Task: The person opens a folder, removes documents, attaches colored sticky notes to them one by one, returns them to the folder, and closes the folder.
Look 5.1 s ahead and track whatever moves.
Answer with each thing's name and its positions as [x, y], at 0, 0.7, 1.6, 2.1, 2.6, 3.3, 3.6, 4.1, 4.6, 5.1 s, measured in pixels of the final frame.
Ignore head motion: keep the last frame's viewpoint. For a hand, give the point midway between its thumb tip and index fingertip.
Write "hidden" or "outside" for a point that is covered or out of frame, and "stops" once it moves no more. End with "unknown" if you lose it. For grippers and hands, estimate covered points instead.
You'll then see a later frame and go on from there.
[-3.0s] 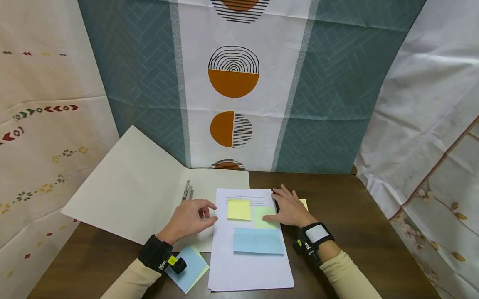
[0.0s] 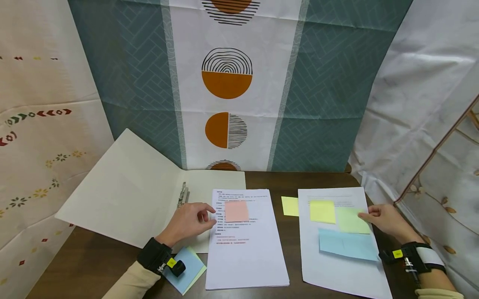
white sheet with yellow, green and blue sticky notes: [339, 237] [338, 242] [332, 247] stops
yellow sticky note: [290, 206] [290, 206] [290, 206] [290, 206] [291, 206] [289, 208] [290, 211] [289, 211] [285, 204] [281, 192]
right hand: [361, 217] [359, 229] [328, 209] [295, 209] [286, 207] [288, 211] [288, 213] [285, 212] [281, 205] [278, 189]

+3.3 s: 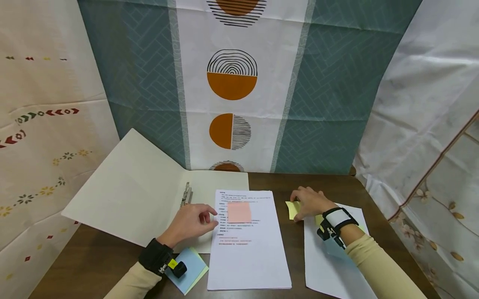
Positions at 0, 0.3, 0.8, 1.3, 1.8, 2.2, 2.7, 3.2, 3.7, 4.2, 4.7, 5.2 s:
yellow sticky note: [293, 210] [294, 212] [293, 212] [289, 205] [286, 192] [291, 182] [293, 180] [282, 185] [276, 188] [261, 190] [252, 193] [249, 195]
left hand: [214, 220] [214, 221] [214, 221] [214, 221] [214, 221] [214, 221] [214, 221] [219, 215] [221, 216] [233, 211] [243, 211] [242, 208]
right hand: [291, 213] [291, 215] [288, 214] [284, 206] [281, 190] [289, 178] [291, 176] [280, 180] [275, 183] [261, 184] [250, 188] [245, 190]

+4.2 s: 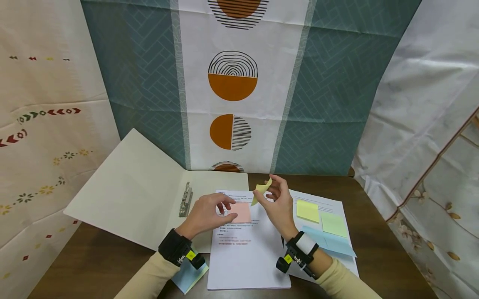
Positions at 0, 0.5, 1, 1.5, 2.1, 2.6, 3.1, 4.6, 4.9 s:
yellow sticky note: [261, 190] [252, 193] [248, 195] [248, 199] [237, 193] [242, 198] [245, 201] [242, 206] [243, 206]
left hand: [233, 210] [243, 210] [242, 207] [235, 205] [226, 199] [230, 203] [233, 207] stops
right hand: [261, 185] [250, 188] [245, 190] [251, 188] [253, 193] [245, 197] stops

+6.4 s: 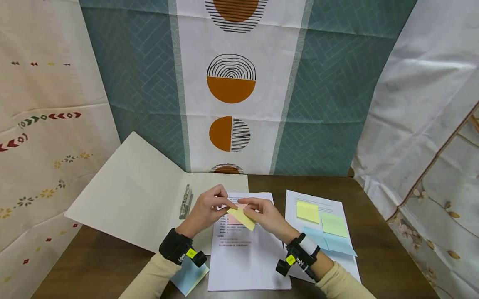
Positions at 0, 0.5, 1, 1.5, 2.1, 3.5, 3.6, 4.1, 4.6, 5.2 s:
yellow sticky note: [242, 217] [239, 219] [247, 194] [241, 198] [233, 193] [238, 203] [237, 200] [234, 197] [239, 205] [238, 204]
left hand: [231, 209] [232, 202] [233, 206] [231, 202] [222, 198] [230, 210] [228, 208] [227, 205] [234, 210] [230, 208]
right hand: [238, 206] [240, 209] [249, 199] [243, 204] [251, 195] [247, 198] [247, 198] [243, 200] [244, 202] [248, 202]

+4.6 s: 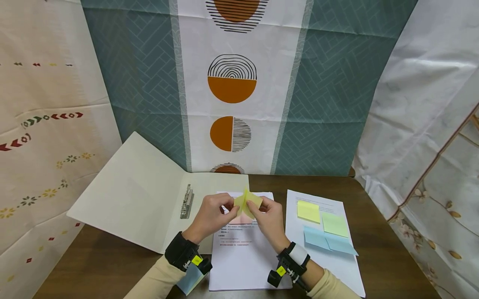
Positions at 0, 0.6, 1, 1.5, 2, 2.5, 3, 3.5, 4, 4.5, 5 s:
yellow sticky note: [240, 204] [239, 204] [239, 204] [237, 205] [235, 204] [235, 204] [233, 206] [225, 202] [220, 213] [199, 255] [188, 266]
yellow sticky note: [253, 202] [257, 203] [258, 203] [258, 204] [259, 204] [260, 204] [260, 206] [265, 202] stops
left hand: [235, 209] [231, 208] [228, 208] [226, 208] [223, 207] [223, 207] [219, 209] [211, 204] [208, 212] [192, 247] [182, 257]
right hand: [245, 202] [249, 202] [251, 203] [252, 205] [254, 205] [255, 206] [257, 206] [264, 202] stops

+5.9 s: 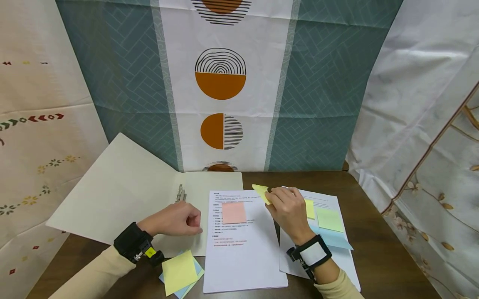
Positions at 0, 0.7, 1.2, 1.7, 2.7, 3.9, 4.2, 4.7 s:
yellow sticky note: [261, 193] [253, 197] [251, 201] [244, 209] [248, 219] [244, 236] stops
left hand: [196, 232] [228, 200] [239, 198] [231, 200] [232, 212] [228, 229] stops
right hand: [263, 197] [256, 200] [252, 205] [254, 208] [257, 210] [251, 226] stops

